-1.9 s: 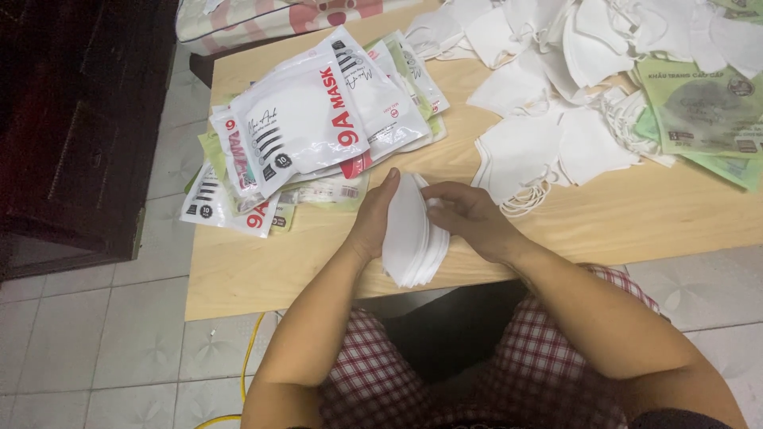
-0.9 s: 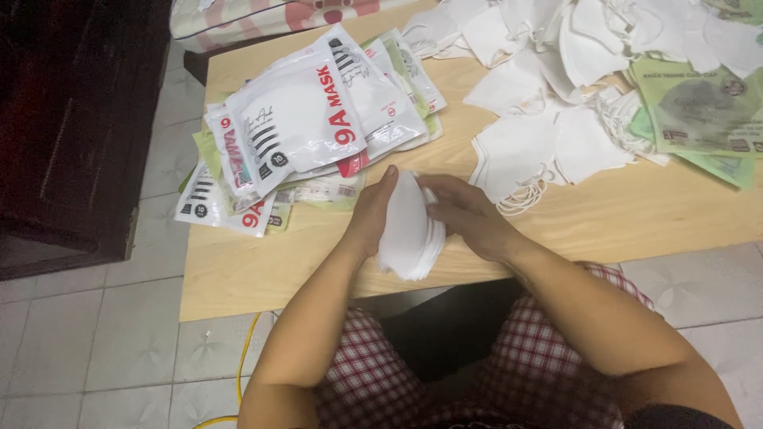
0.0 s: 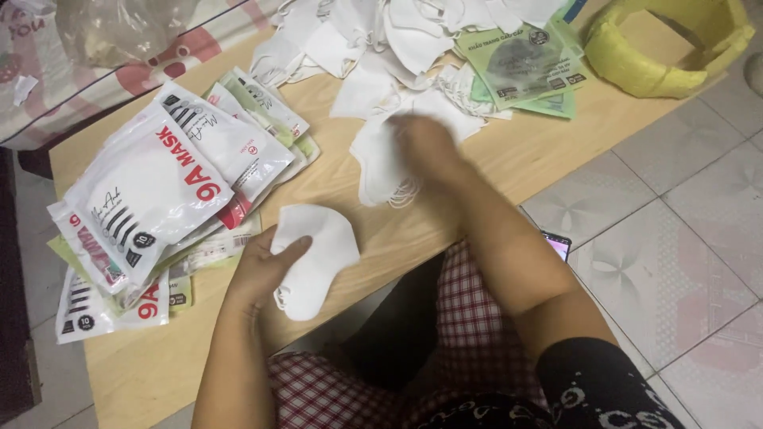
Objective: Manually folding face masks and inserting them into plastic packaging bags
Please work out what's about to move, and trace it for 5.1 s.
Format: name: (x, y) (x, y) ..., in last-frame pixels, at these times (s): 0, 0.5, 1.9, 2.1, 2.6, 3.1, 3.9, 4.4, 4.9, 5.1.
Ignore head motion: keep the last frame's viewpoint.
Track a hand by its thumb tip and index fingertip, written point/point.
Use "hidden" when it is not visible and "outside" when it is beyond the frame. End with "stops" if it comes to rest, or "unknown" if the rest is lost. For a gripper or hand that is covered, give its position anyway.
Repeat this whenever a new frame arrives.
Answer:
stack of white folded masks: (315, 256) (306, 244) (296, 244) (309, 215) (324, 176) (324, 175) (325, 169) (343, 166) (345, 206) (355, 228)
green and clear mask bag: (521, 63) (527, 57) (373, 203) (373, 203) (364, 213) (311, 253) (305, 251) (311, 256) (290, 256) (285, 256)
left hand: (311, 241)/(310, 233) (295, 230)/(292, 217) (275, 244)/(266, 228) (261, 210)/(260, 219) (399, 261)/(373, 220) (296, 306)/(299, 286) (359, 253)/(343, 237) (356, 257)/(345, 234) (319, 243)/(298, 233) (304, 249)/(293, 235)
right hand: (401, 135)/(388, 119) (515, 115)/(508, 112) (332, 221)/(308, 204) (332, 196)/(315, 178) (347, 164)/(343, 137) (347, 165)/(343, 139) (349, 164)/(347, 137) (365, 162)/(368, 137) (368, 194)/(354, 173) (372, 208)/(356, 189)

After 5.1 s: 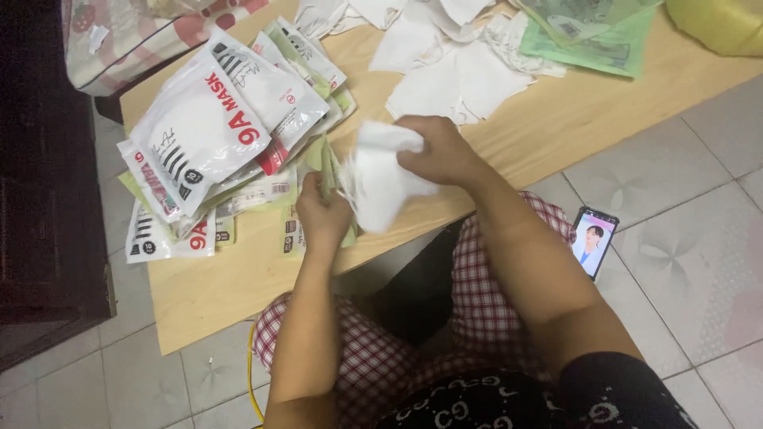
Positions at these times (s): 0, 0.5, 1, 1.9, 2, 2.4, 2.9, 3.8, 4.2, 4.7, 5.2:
stack of white folded masks: (384, 174) (401, 261) (370, 204) (366, 203) (370, 207) (331, 218) (345, 214) (250, 183) hidden hidden hidden
green and clear mask bag: (317, 198) (339, 204) (332, 208) (318, 215) (320, 219) (334, 207) (340, 202) (243, 155) (180, 121) stops
left hand: (335, 192)/(326, 179) (334, 210)/(340, 192) (320, 193)/(317, 182) (340, 189)/(339, 176) (344, 196)/(341, 178) (394, 219)/(381, 189) (408, 228)/(392, 192) (221, 174)/(192, 185) (164, 131)/(91, 136) (324, 147)/(315, 132) (355, 176)/(352, 166)
right hand: (402, 155)/(388, 134) (394, 240)/(352, 225) (397, 184)/(374, 159) (359, 204)/(366, 173) (355, 205)/(372, 171) (358, 220)/(355, 201) (366, 225)/(364, 211) (392, 97)/(393, 92) (471, 57)/(470, 50) (419, 94)/(431, 51) (420, 96)/(423, 72)

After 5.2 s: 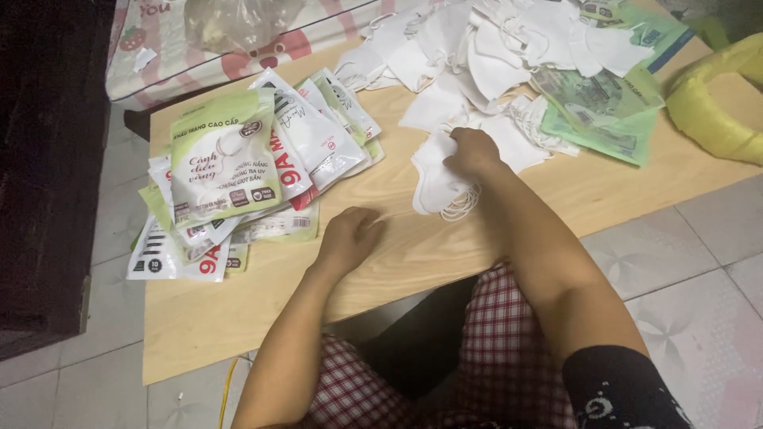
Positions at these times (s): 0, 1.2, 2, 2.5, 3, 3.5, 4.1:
bunch of white masks with ear loops: (445, 167) (380, 231) (372, 231) (367, 229) stops
white folded face mask: hidden (441, 173) (385, 212) (369, 224) stops
left hand: (383, 225)/(379, 215) (357, 213)/(359, 203) (346, 202)/(352, 196) (348, 204)/(352, 198) (344, 204)/(349, 199) stops
right hand: (448, 159)/(452, 138) (442, 166)/(446, 149) (398, 183)/(394, 184) (371, 191)/(373, 198) (447, 167)/(445, 154) (442, 168)/(440, 159) (434, 186)/(433, 183)

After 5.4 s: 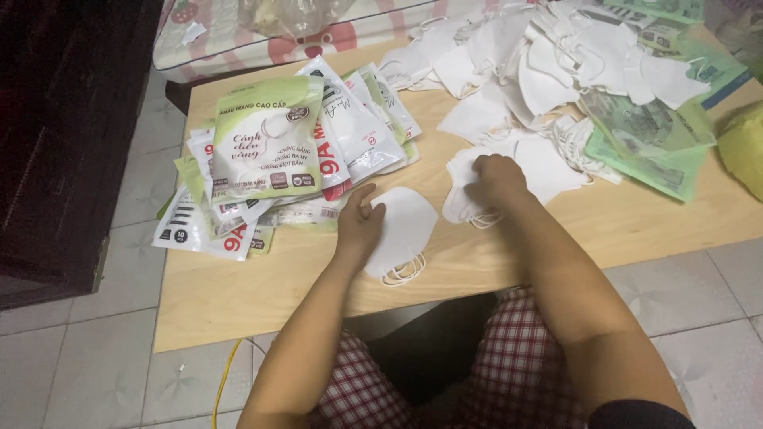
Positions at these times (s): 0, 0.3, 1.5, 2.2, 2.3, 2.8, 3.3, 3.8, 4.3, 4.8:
white folded face mask: (471, 181) (470, 179) (400, 228) (400, 231) (400, 232) hidden hidden hidden hidden hidden
white folded face mask: hidden hidden (468, 184) (474, 192) (473, 192) (399, 236) (399, 234) hidden hidden hidden
white folded face mask: hidden hidden hidden hidden hidden (473, 191) (468, 195) (408, 228) (406, 234) (415, 233)
left hand: (380, 208)/(373, 191) (379, 208)/(376, 188) (377, 205)/(382, 187) (376, 206)/(384, 194) (377, 207)/(384, 196) (390, 208)/(389, 201) (378, 216)/(387, 204) (388, 194)/(385, 198) (382, 204)/(382, 195) (399, 215)/(394, 185)
right hand: (472, 187)/(476, 168) (468, 194)/(468, 186) (468, 198)/(471, 183) (483, 180)/(481, 179) (485, 177)/(483, 176) (401, 228)/(398, 224) (450, 200)/(454, 188) (417, 213)/(417, 203) (416, 195)/(429, 159) (456, 178)/(458, 159)

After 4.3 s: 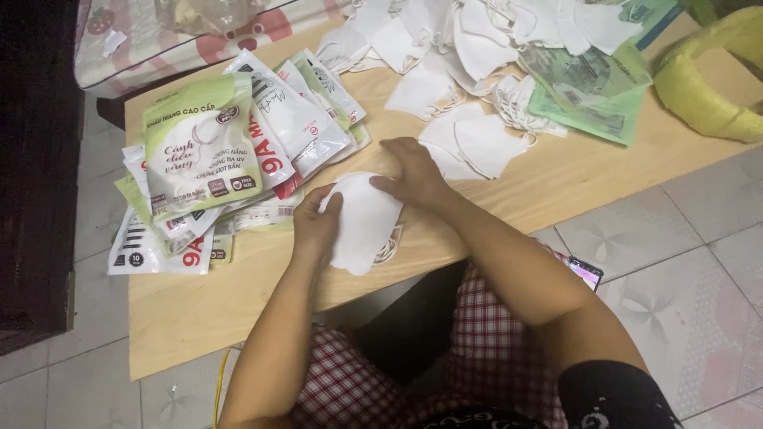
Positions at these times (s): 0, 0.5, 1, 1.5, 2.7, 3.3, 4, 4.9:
bunch of white masks with ear loops: (364, 220) (370, 218) (366, 221) (369, 230) (362, 218) (368, 217) (368, 200) (347, 212)
white folded face mask: (489, 144) (489, 144) (445, 141) (385, 151) (356, 213) (359, 213) hidden hidden
white folded face mask: hidden hidden hidden hidden (484, 53) (419, 87) (367, 190) (347, 212)
left hand: (337, 194)/(337, 185) (354, 203)/(345, 173) (343, 198)/(345, 189) (344, 182)/(356, 192) (343, 200)/(337, 178) (341, 181)/(349, 184) (337, 179)/(343, 181) (324, 203)/(325, 190)
right hand: (371, 179)/(378, 141) (411, 156)/(409, 137) (416, 132)/(419, 120) (420, 133)/(414, 119) (472, 120)/(471, 109) (441, 96)/(458, 58) (390, 199)/(394, 198) (389, 234)/(379, 214)

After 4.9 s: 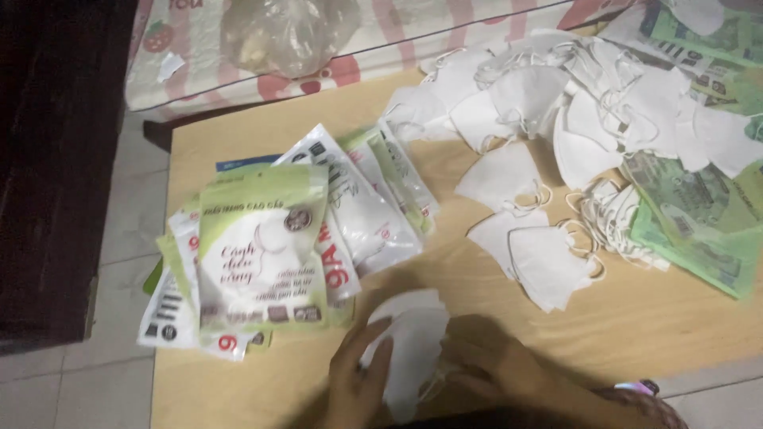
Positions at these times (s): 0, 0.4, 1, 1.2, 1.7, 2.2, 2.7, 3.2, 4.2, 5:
bunch of white masks with ear loops: (409, 348) (422, 372) (424, 377) (424, 370) (424, 375) (437, 374) (432, 350) (427, 367) (420, 369) (423, 362)
white folded face mask: (409, 348) (422, 375) (424, 377) (424, 370) (424, 375) hidden hidden hidden hidden hidden
white folded face mask: hidden hidden (463, 123) (457, 118) (496, 179) (475, 285) (432, 339) (426, 363) (420, 369) (423, 362)
white folded face mask: hidden hidden hidden hidden hidden hidden hidden (513, 114) (469, 105) (523, 276)
left hand: (387, 342)/(389, 324) (393, 355)/(392, 330) (395, 334)/(400, 316) (396, 335)/(402, 318) (397, 333)/(406, 318) (399, 314)/(422, 314) (409, 313)/(414, 307) (403, 324)/(398, 297) (397, 341)/(411, 327) (400, 330)/(406, 314)
right hand: (451, 375)/(441, 348) (493, 377)/(481, 346) (454, 161)/(448, 157) (438, 134)/(433, 133) (524, 174)/(527, 173) (493, 299)/(505, 280) (467, 347)/(458, 343) (483, 233)/(479, 223) (478, 80)/(478, 86) (579, 264)/(576, 234)

